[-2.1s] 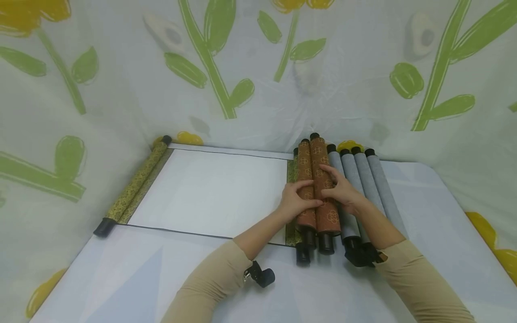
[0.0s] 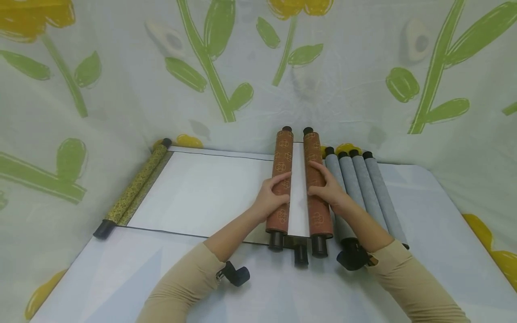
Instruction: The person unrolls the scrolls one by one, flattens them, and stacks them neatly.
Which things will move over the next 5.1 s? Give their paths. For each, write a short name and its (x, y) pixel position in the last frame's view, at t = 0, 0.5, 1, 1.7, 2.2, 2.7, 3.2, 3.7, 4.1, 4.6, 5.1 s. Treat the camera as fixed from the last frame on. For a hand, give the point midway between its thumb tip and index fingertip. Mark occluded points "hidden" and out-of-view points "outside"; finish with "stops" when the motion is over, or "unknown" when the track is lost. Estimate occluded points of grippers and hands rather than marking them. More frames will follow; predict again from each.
left hand: (289, 186) (291, 187) (280, 184) (280, 187) (273, 182) (278, 186) (268, 185) (268, 184) (264, 185) (260, 184) (259, 187)

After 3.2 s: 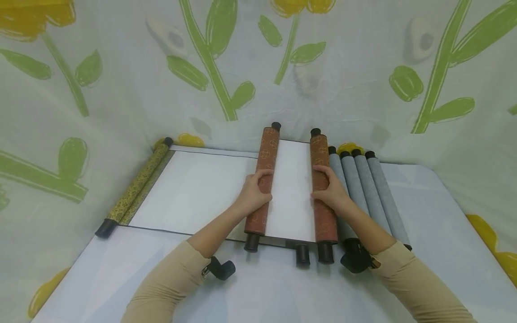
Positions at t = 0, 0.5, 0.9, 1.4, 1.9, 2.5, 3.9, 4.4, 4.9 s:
left hand: (270, 184) (270, 183) (266, 184) (262, 183) (260, 186) (254, 182) (243, 182) stops
right hand: (313, 180) (311, 180) (313, 182) (316, 179) (317, 180) (325, 178) (328, 179) (332, 180) (330, 183)

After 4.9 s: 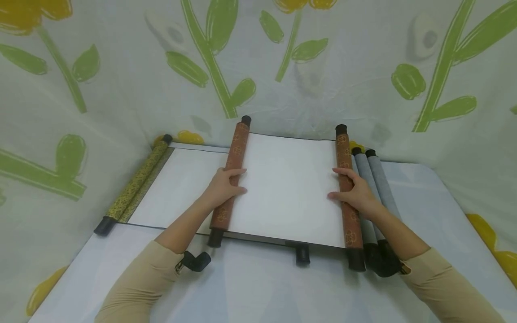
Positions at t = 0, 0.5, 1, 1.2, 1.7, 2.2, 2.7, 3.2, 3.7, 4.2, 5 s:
left hand: (243, 179) (235, 176) (233, 176) (233, 175) (227, 175) (229, 177) (220, 175) (219, 175) (216, 175) (213, 175) (206, 174)
right hand: (331, 182) (339, 180) (341, 180) (340, 180) (345, 181) (342, 182) (347, 182) (345, 183) (349, 182) (348, 184) (356, 182)

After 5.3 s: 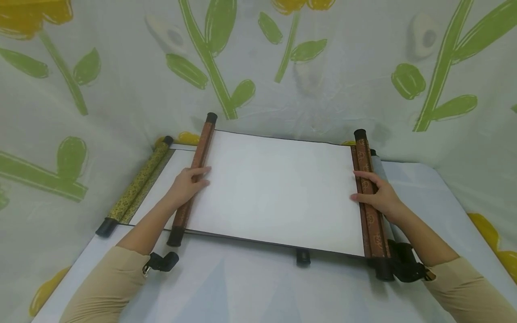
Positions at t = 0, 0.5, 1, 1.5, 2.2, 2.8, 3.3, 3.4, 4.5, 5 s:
reddish-brown patterned scroll: (280, 188) (281, 188) (279, 188) (277, 188) (255, 189) (234, 189) (233, 194) stops
left hand: (205, 175) (206, 175) (196, 171) (196, 172) (173, 171) (157, 171) (157, 175) (157, 178) (153, 172) (160, 165)
right hand: (353, 184) (354, 183) (361, 182) (360, 182) (338, 181) (314, 180) (309, 187) (308, 188) (316, 186) (331, 178)

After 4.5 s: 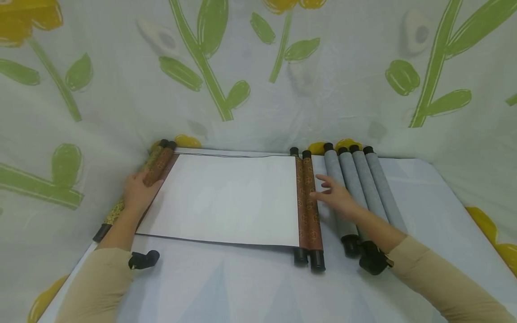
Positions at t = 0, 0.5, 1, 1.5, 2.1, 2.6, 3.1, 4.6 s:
left hand: (150, 176) (156, 168) (170, 163) (194, 163) (221, 162) (239, 168) (264, 173) (337, 188)
right hand: (313, 185) (328, 177) (342, 177) (353, 185) (350, 191) (345, 193) stops

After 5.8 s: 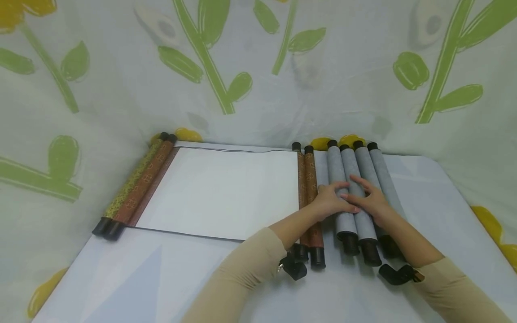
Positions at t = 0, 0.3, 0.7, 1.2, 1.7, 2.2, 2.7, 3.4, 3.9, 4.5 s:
gray scroll with black ends: (347, 196) (344, 197) (343, 198) (327, 197) (318, 196) (314, 194) (310, 195) (307, 193) stops
left hand: (354, 197) (357, 197) (353, 198) (338, 197) (323, 192) (315, 188) (306, 188) (300, 186) (293, 187) (291, 186)
right hand: (348, 185) (347, 184) (343, 184) (323, 182) (317, 180) (318, 180) (316, 182) (315, 179) (320, 181) (319, 183)

